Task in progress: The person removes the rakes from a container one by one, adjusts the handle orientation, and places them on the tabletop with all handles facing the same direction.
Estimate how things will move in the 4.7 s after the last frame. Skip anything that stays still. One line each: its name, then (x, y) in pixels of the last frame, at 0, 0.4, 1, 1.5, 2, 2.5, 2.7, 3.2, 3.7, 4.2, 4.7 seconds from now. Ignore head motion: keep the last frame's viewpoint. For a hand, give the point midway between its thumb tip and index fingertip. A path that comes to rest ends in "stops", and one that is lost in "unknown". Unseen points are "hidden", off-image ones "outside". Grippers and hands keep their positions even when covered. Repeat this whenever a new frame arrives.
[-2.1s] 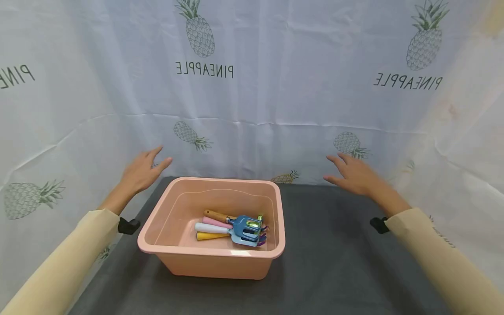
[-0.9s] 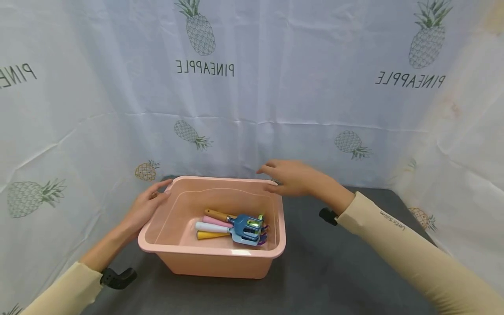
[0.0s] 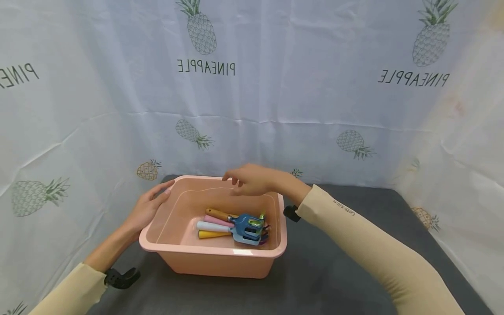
right hand: (225, 190) (218, 197) (218, 212) (211, 213) (210, 217) (208, 215) stops

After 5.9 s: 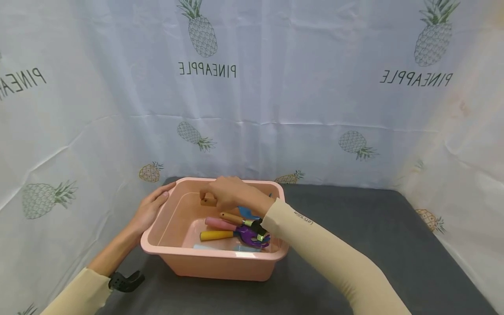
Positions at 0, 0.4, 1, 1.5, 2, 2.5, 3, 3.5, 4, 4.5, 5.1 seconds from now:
blue hand rake with wooden handle: (242, 211) (247, 204) (260, 199) (274, 197) (291, 195) (312, 192) (331, 196) (336, 204) (331, 211) (327, 212) (327, 213)
right hand: (207, 206) (214, 200) (226, 193) (240, 191) (257, 188) (279, 186) (301, 189) (310, 198) (310, 206) (311, 209) (310, 211)

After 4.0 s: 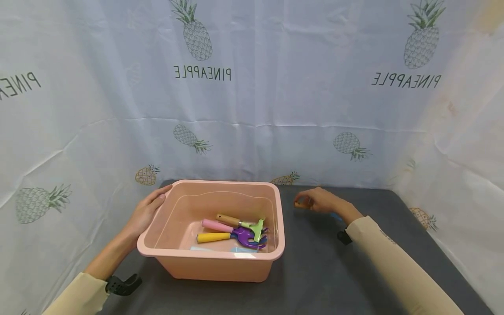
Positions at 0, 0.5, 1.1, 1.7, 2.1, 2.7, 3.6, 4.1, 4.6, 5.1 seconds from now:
right hand: (306, 207) (307, 209) (306, 211) (305, 212) (307, 203) (302, 186) (247, 185) (225, 195) (218, 204) (219, 215)

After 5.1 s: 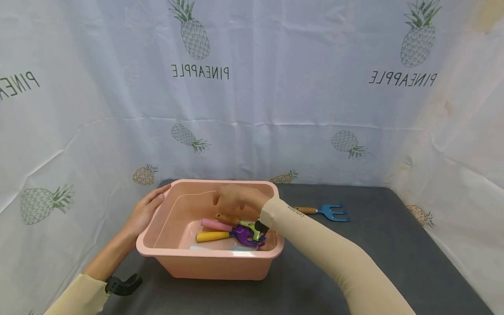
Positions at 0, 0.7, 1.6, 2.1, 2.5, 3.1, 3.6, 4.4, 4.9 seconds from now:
right hand: (218, 215) (215, 219) (218, 223) (219, 224) (219, 221) (216, 224) (212, 221) (211, 223) (208, 221)

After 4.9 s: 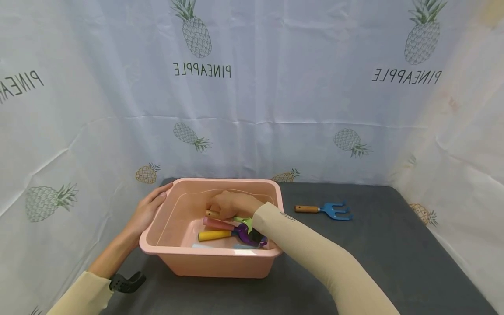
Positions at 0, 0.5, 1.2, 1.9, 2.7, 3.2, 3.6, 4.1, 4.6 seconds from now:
green hand rake with wooden handle: (235, 219) (234, 217) (233, 208) (241, 193) (265, 188) (282, 193) (297, 193) (315, 195) (331, 202)
right hand: (210, 220) (205, 219) (206, 207) (209, 192) (230, 184) (249, 190) (260, 191) (277, 191) (299, 196)

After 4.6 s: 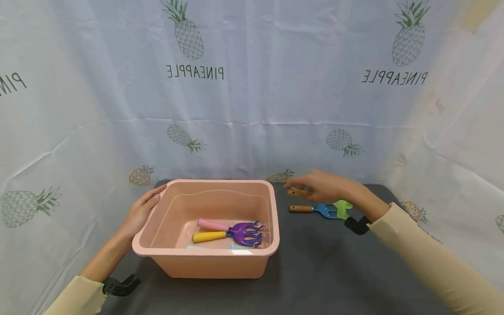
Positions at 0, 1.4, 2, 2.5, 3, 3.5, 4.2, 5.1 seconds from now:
green hand rake with wooden handle: (323, 200) (325, 231) stops
right hand: (292, 195) (305, 229) (304, 231) (303, 231) (302, 231) (305, 221) (304, 201) (266, 185)

